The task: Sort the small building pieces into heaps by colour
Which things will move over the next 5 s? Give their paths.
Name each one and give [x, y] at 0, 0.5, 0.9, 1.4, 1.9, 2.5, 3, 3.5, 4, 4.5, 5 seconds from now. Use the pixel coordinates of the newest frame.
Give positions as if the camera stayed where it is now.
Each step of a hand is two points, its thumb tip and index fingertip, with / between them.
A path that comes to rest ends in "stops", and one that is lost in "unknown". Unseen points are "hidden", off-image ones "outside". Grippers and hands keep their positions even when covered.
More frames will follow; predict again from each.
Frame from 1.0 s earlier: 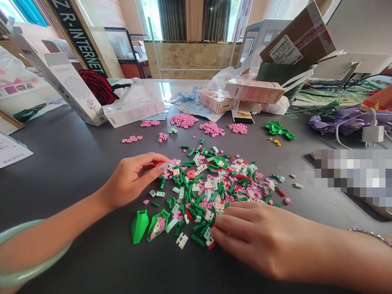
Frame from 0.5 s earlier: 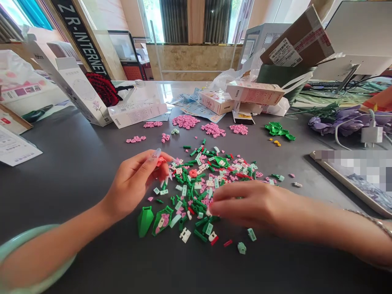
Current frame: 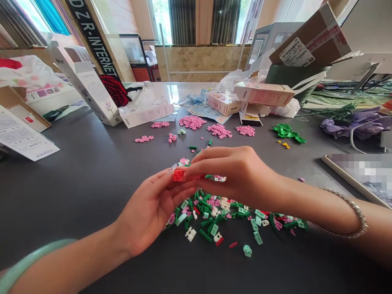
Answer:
bunch of red flower pieces: [178, 175] [181, 176] [173, 174] [177, 185] [173, 188] [163, 188] [160, 182] [165, 187] [156, 171] [115, 142] [118, 142]
single red flower piece: [199, 173] [199, 173] [199, 173] [199, 173] [199, 173] [200, 172] [199, 173] [168, 178] hidden hidden hidden
left hand: [179, 171]/[190, 174] [182, 174]/[190, 173] [183, 174]/[185, 171] [176, 176]/[181, 174] [172, 170]/[181, 173] [170, 172]/[181, 169] [156, 164]/[174, 162] [162, 169]/[176, 168] [160, 158]/[169, 159] [118, 126]/[119, 128] [131, 140]/[128, 138]
right hand: [193, 182]/[185, 181] [181, 181]/[174, 183] [171, 177]/[166, 175] [175, 179]/[168, 182] [186, 165]/[181, 166] [200, 175]/[198, 178] [202, 174]/[196, 178] [178, 184]/[171, 183] [179, 177]/[174, 173] [184, 170]/[180, 171] [185, 171]/[183, 177]

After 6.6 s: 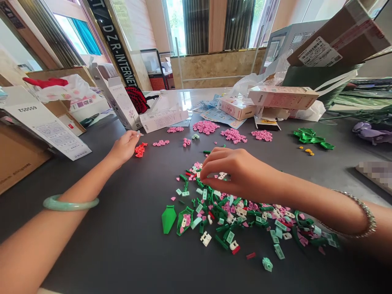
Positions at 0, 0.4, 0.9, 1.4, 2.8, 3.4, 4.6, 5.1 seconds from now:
left hand: [143, 136]/[140, 136] [139, 138]/[133, 145] [140, 145]/[136, 145] [139, 141]/[143, 140] [144, 155]/[146, 142] [148, 153]/[148, 140] [171, 155]/[167, 140] [175, 153]/[170, 140]
right hand: [204, 182]/[205, 187] [204, 183]/[205, 187] [204, 183]/[206, 188] [204, 183]/[206, 190] [205, 182]/[206, 188] [208, 174]/[208, 182] [207, 181]/[207, 186] [209, 184]/[209, 190]

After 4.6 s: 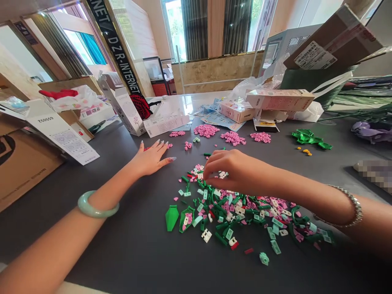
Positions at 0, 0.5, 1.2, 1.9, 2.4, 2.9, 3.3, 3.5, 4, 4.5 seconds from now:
small cluster of pink pieces: [170, 145] [170, 145] [170, 145] [170, 145] [170, 145] [162, 148] stops
left hand: [173, 158]/[170, 144] [177, 156]/[173, 144] [171, 152]/[170, 141] [164, 154]/[166, 149] [164, 154]/[166, 148] [163, 154]/[165, 149] [163, 154]/[165, 149] [163, 154]/[165, 149] stops
right hand: [207, 182]/[206, 186] [208, 184]/[209, 190] [179, 142]/[176, 143] [176, 147]/[177, 146] [176, 144]/[176, 144] [170, 147]/[172, 146] [171, 146]/[173, 146] [170, 145]/[172, 145] [168, 149]/[169, 150] [166, 147]/[168, 148]

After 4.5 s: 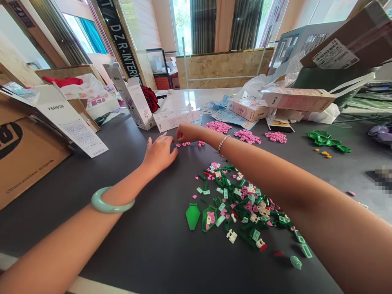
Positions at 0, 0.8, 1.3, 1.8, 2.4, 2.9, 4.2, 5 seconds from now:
left hand: [174, 148]/[175, 143] [170, 149]/[175, 146] [171, 149]/[175, 147] [177, 149]/[179, 148] [178, 150]/[180, 145] [179, 150]/[178, 146] [166, 142]/[158, 141] [159, 152]/[161, 140]
right hand: [178, 143]/[180, 143] [178, 145]/[180, 144] [179, 143]/[180, 143] [186, 141]/[183, 140] [185, 142]/[182, 139] [187, 145]/[180, 140] [325, 159]/[307, 168] [359, 183]/[327, 183]

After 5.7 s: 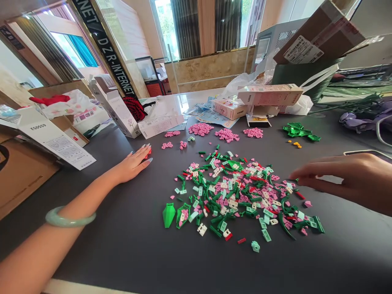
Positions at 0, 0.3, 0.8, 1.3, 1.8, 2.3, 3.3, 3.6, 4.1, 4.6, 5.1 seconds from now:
left hand: [150, 160]/[150, 148] [154, 157]/[156, 147] [156, 153]/[156, 146] [157, 153]/[155, 144] [153, 148]/[148, 144] [182, 157]/[179, 156] [168, 149]/[162, 148] [171, 150]/[166, 149] [173, 151]/[168, 150] [173, 152]/[168, 150] [170, 151]/[163, 147]
right hand: [307, 182]/[290, 184] [304, 184]/[290, 185] [300, 182]/[289, 186] [297, 177]/[288, 186] [287, 174]/[280, 180] [238, 166]/[231, 167] [247, 169]/[248, 173] [236, 172]/[240, 176] [237, 184]/[229, 194] [239, 181]/[225, 187] [220, 159]/[231, 169]

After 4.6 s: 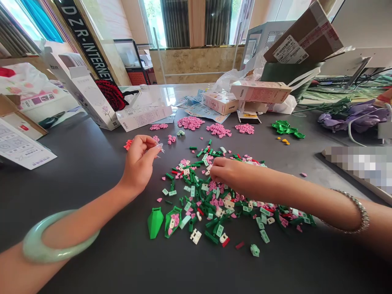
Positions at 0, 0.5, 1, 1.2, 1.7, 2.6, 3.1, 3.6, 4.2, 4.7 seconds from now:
small white piece: hidden [218, 156] [196, 162] [187, 165] [163, 172] [162, 173] [165, 173] [170, 174] stops
small white piece: hidden hidden hidden hidden [174, 166] [167, 175] [174, 175] stops
left hand: [160, 147]/[154, 144] [157, 145]/[148, 140] [161, 151]/[178, 153] [160, 159]/[177, 157] [162, 156]/[179, 156] [170, 161]/[181, 160] [171, 154]/[187, 160] [178, 166]/[187, 157] [180, 167]/[190, 160] [179, 165]/[189, 160]
right hand: [234, 178]/[220, 186] [215, 155]/[227, 166] [169, 174]/[172, 179] [167, 179]/[167, 185] [181, 151]/[183, 157] [197, 163]/[193, 164] [180, 163]/[175, 166] [241, 179]/[235, 185] [242, 183]/[235, 185] [240, 183]/[238, 186]

